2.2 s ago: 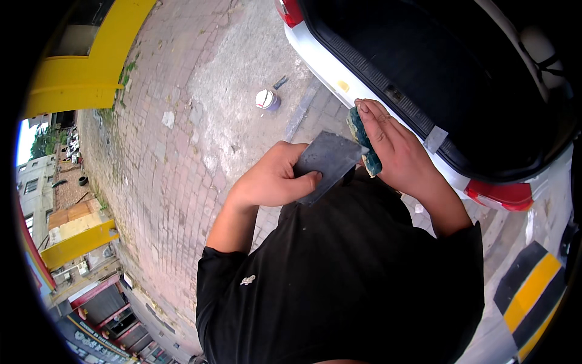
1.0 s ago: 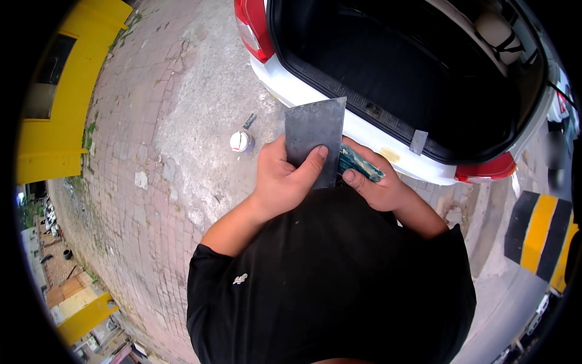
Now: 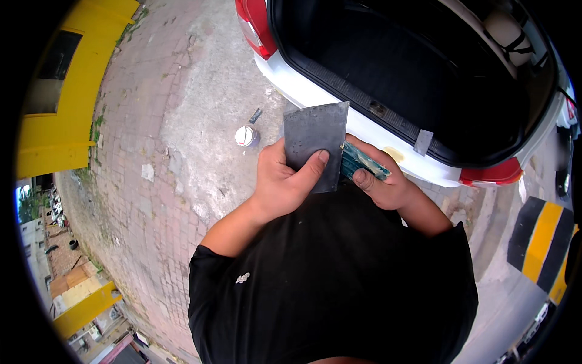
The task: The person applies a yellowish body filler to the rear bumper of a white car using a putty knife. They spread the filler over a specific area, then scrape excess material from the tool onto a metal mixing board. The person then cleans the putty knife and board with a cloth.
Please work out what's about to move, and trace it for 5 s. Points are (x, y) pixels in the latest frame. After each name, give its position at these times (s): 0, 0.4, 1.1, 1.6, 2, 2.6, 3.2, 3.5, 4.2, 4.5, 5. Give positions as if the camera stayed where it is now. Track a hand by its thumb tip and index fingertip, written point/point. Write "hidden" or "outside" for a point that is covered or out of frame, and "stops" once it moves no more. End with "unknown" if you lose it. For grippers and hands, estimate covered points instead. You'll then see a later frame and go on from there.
dark gray metal mixing plate: (315, 145) (327, 162) (351, 179) (370, 195) (342, 185) (349, 195) (347, 207) (344, 207) (339, 203) (336, 202) (333, 204)
teal flexible filler spreader: (360, 162) (366, 177) (388, 189) (337, 183) (385, 199) (388, 209) (393, 190) (394, 190) (386, 186) (384, 187) (381, 194)
left hand: (329, 158)/(329, 149) (337, 171)/(336, 162) (359, 188)/(359, 179) (369, 209)/(371, 199) (352, 196)/(353, 184) (356, 208)/(356, 198) (349, 219)/(352, 209) (346, 217)/(349, 209) (340, 214)/(343, 207) (336, 213)/(340, 202) (332, 213)/(337, 201)
right hand: (351, 177)/(340, 139) (355, 217)/(342, 142) (367, 234)/(349, 164) (364, 249)/(338, 182) (388, 233)/(349, 158) (429, 194)/(345, 163) (437, 168)/(377, 148) (432, 171)/(379, 144) (415, 165)/(363, 142) (407, 159)/(357, 149) (400, 163)/(351, 160)

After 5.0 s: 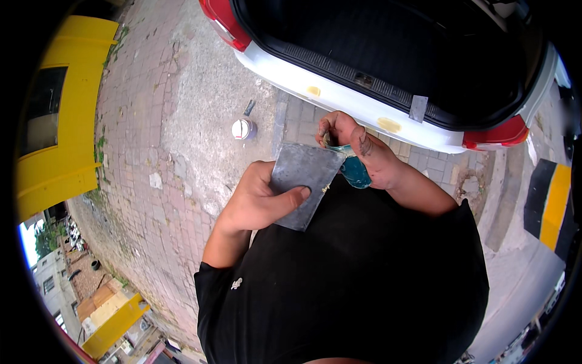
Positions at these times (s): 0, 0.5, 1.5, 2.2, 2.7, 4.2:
dark gray metal mixing plate: (304, 183) (294, 183) (318, 169) (310, 165) (316, 171) (344, 182)
teal flexible filler spreader: (351, 165) (347, 165) (353, 186) (350, 185) (353, 186) (304, 175)
left hand: (304, 192)/(309, 179) (304, 188)/(316, 161) (328, 181)/(332, 172) (322, 176)/(324, 165) (327, 181)/(331, 174) (343, 195)/(345, 184)
right hand: (363, 127)/(318, 134) (364, 114)/(305, 148) (329, 241)/(308, 170) (328, 238)/(307, 153) (328, 234)/(308, 166) (341, 242)/(302, 174)

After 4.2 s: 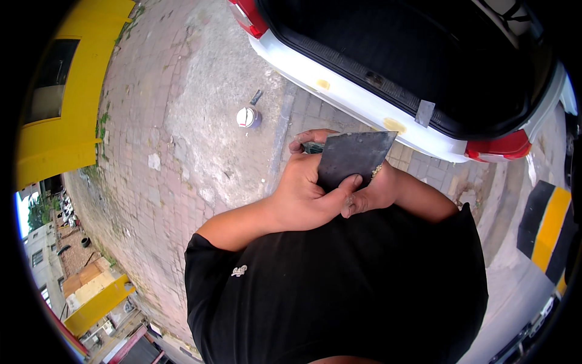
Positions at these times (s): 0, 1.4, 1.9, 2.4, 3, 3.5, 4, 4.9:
dark gray metal mixing plate: (352, 162) (347, 154) (319, 131) (244, 121) (287, 149) (282, 130) (287, 136) (288, 136)
teal flexible filler spreader: (314, 147) (308, 139) (354, 159) (345, 135) (330, 149) (338, 145) (340, 150) (342, 146)
left hand: (350, 175)/(353, 164) (343, 166)/(343, 158) (336, 143)/(339, 138) (243, 124)/(256, 115) (289, 151)/(311, 144) (287, 130)/(285, 118) (294, 135)/(294, 124) (296, 137)/(297, 125)
right hand: (345, 219)/(311, 148) (350, 224)/(308, 143) (356, 209)/(312, 137) (360, 138)/(320, 106) (337, 141)/(318, 123) (339, 165)/(318, 122) (340, 171)/(318, 128) (346, 165)/(321, 122)

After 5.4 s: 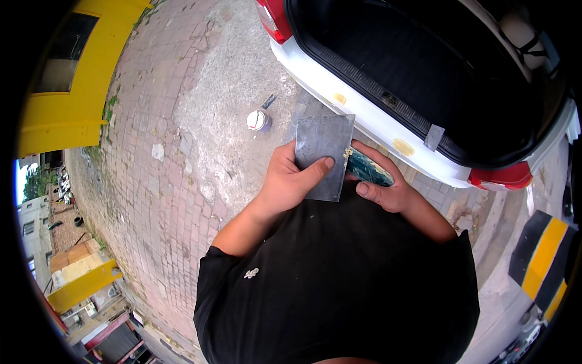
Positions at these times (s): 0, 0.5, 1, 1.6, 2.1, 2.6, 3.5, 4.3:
dark gray metal mixing plate: (322, 157) (311, 153) (316, 162) (320, 172) (324, 174) (350, 186) (368, 168) (370, 168)
teal flexible filler spreader: (367, 168) (368, 164) (371, 167) (372, 167) (373, 161) (372, 153) (349, 140) (349, 141)
left hand: (328, 159)/(330, 147) (320, 157)/(325, 143) (321, 168)/(326, 152) (320, 178)/(326, 165) (323, 179)/(330, 166) (346, 190)/(355, 179) (362, 172)/(369, 159) (362, 174)/(368, 163)
right hand: (361, 187)/(346, 142) (356, 191)/(348, 138) (358, 192)/(355, 142) (359, 181)/(361, 138) (361, 175)/(369, 130) (364, 220)/(359, 130) (371, 212)/(350, 144) (362, 211)/(347, 143)

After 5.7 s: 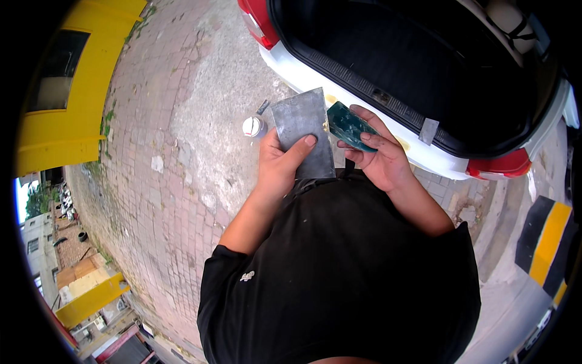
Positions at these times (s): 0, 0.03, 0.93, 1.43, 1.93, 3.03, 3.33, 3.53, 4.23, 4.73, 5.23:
dark gray metal mixing plate: (305, 134) (306, 134) (321, 147) (335, 163) (332, 161) (338, 156) (349, 166) (330, 149) (292, 133) (318, 143) (314, 158)
teal flexible filler spreader: (351, 127) (348, 130) (359, 165) (370, 178) (370, 175) (376, 173) (380, 174) (374, 167) (396, 153) (407, 118) (407, 118)
left hand: (310, 138)/(309, 121) (312, 138)/(310, 121) (331, 151)/(331, 138) (337, 168)/(340, 154) (332, 170)/(334, 159) (343, 170)/(346, 161) (351, 175)/(354, 165) (335, 156)/(339, 145) (285, 128)/(289, 120) (311, 138)/(315, 133) (309, 153)/(307, 145)
right hand: (368, 130)/(352, 112) (365, 132)/(349, 114) (346, 179)/(340, 134) (354, 184)/(340, 145) (360, 182)/(345, 159) (356, 198)/(343, 160) (355, 195)/(342, 157) (357, 192)/(339, 140) (391, 153)/(390, 154) (411, 141)/(412, 142) (413, 141)/(427, 150)

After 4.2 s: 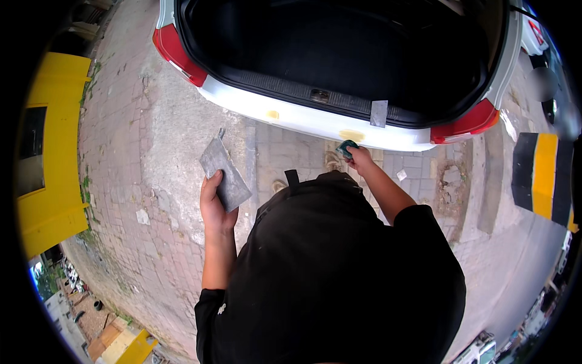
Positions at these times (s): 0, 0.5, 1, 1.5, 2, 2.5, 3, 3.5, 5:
dark gray metal mixing plate: (226, 174) (251, 175) (253, 190) (212, 180) (169, 207) (145, 225) (152, 226) (111, 229) (117, 231)
teal flexible filler spreader: (347, 148) (352, 108) (352, 108) (352, 108) (352, 108) hidden hidden hidden hidden
silver metal scraper blade: (378, 113) (381, 115) (375, 114) (364, 139) (213, 160) (138, 205) (130, 203) (128, 224) (141, 230)
left hand: (216, 172)/(221, 162) (243, 174)/(247, 167) (246, 187)/(244, 179) (209, 179)/(213, 173) (165, 209)/(168, 199) (145, 229)/(146, 219) (153, 235)/(147, 221) (112, 230)/(111, 224) (119, 234)/(116, 227)
right hand: (346, 148)/(345, 149) (366, 128)/(368, 128) (369, 127)/(387, 131) (363, 146)/(364, 144) (235, 162)/(233, 150) (126, 169)/(139, 196) (118, 154)/(124, 195) (117, 211)/(124, 218) (126, 216)/(137, 225)

